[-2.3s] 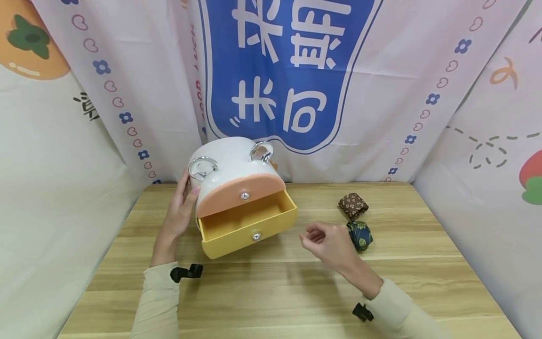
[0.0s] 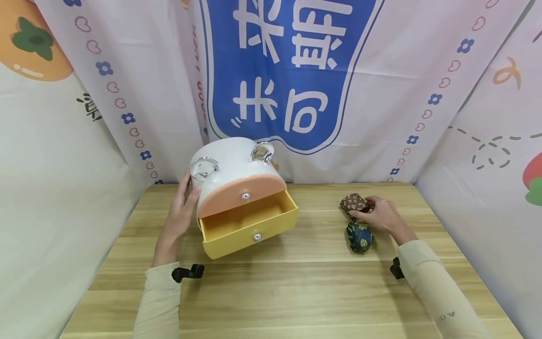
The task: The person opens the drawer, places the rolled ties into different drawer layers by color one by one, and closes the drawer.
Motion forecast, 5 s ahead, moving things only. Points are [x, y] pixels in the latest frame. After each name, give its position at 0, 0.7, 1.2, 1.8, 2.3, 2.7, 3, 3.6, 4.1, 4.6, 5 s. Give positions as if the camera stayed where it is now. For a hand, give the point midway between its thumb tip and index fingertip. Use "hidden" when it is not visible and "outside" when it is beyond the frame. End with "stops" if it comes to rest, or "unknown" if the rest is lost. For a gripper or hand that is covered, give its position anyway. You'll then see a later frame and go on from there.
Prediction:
brown patterned rolled tie: [354, 204] [354, 204] [354, 204] [356, 204] [363, 205] [370, 207] [377, 211] [387, 221] [392, 233] [397, 241] [396, 239]
right hand: [350, 205] [347, 204] [347, 205] [350, 203] [356, 204] [363, 206] [371, 210] [381, 219] [385, 233] [390, 240] [388, 238]

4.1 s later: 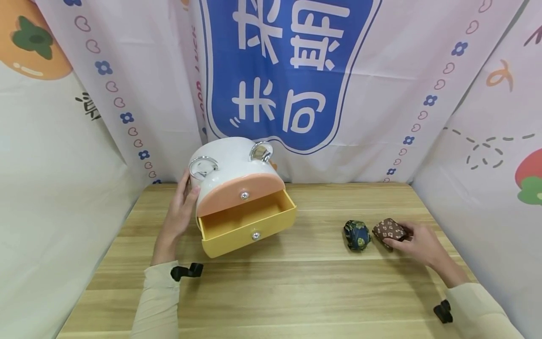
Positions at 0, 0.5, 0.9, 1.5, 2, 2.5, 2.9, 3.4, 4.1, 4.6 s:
brown patterned rolled tie: [389, 232] [393, 239] [392, 237] [372, 225] [340, 218] [317, 213] [299, 207] [282, 198] [269, 201] [266, 204]
right hand: [382, 232] [387, 239] [385, 236] [364, 225] [334, 217] [309, 212] [292, 207] [276, 200] [263, 204] [265, 209]

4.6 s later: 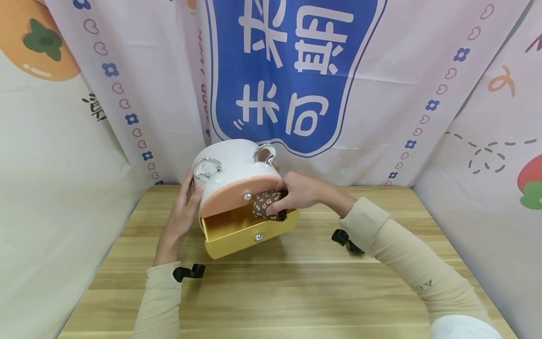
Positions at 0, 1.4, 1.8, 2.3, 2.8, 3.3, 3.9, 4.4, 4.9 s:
brown patterned rolled tie: [269, 205] [252, 213] [252, 214] [254, 215] stops
right hand: [268, 210] [249, 218] [249, 219] [258, 217] [265, 209] [268, 228] [254, 246] [249, 243] [247, 239]

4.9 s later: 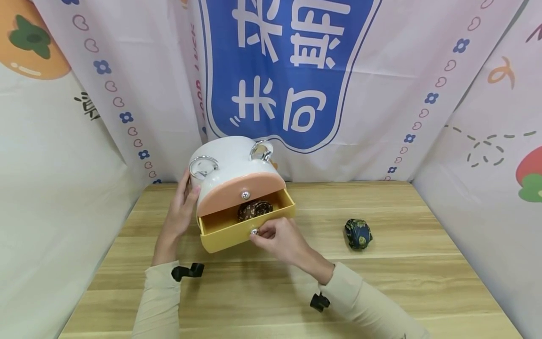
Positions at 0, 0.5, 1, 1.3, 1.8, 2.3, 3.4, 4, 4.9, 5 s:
yellow drawer: [248, 227] [246, 222] [244, 219] [244, 217] stops
right hand: [245, 238] [243, 231] [241, 225] [240, 223] [239, 220] [240, 220] [243, 234] stops

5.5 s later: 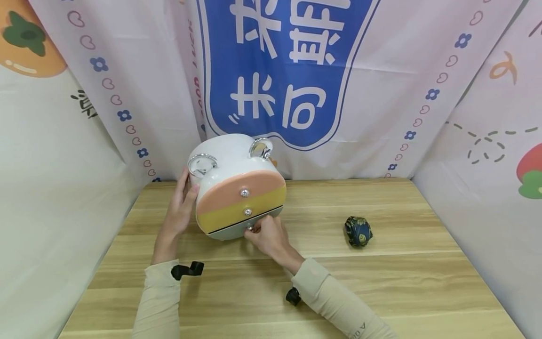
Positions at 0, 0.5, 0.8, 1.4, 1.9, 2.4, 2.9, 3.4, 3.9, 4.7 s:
gray-green drawer: [245, 228] [247, 230] [248, 231] [249, 233] [251, 235] [252, 238] stops
right hand: [244, 235] [245, 239] [247, 242] [247, 247] [250, 251] [251, 256] [253, 258] [253, 259] [268, 254] [332, 236]

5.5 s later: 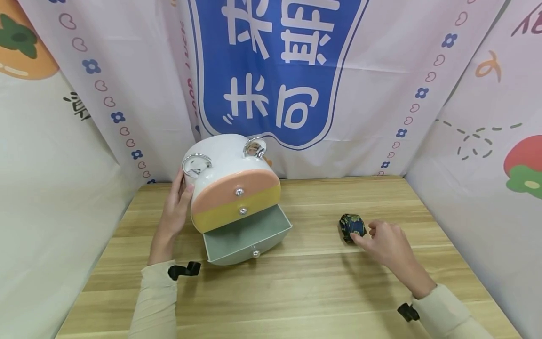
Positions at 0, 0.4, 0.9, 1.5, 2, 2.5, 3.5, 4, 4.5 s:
navy floral rolled tie: [352, 228] [352, 228] [352, 228] [353, 228] [353, 227] [352, 226] [331, 212] [311, 209] [285, 208]
right hand: [353, 231] [352, 234] [352, 231] [349, 235] [346, 235] [346, 233] [327, 219] [306, 217] [281, 216]

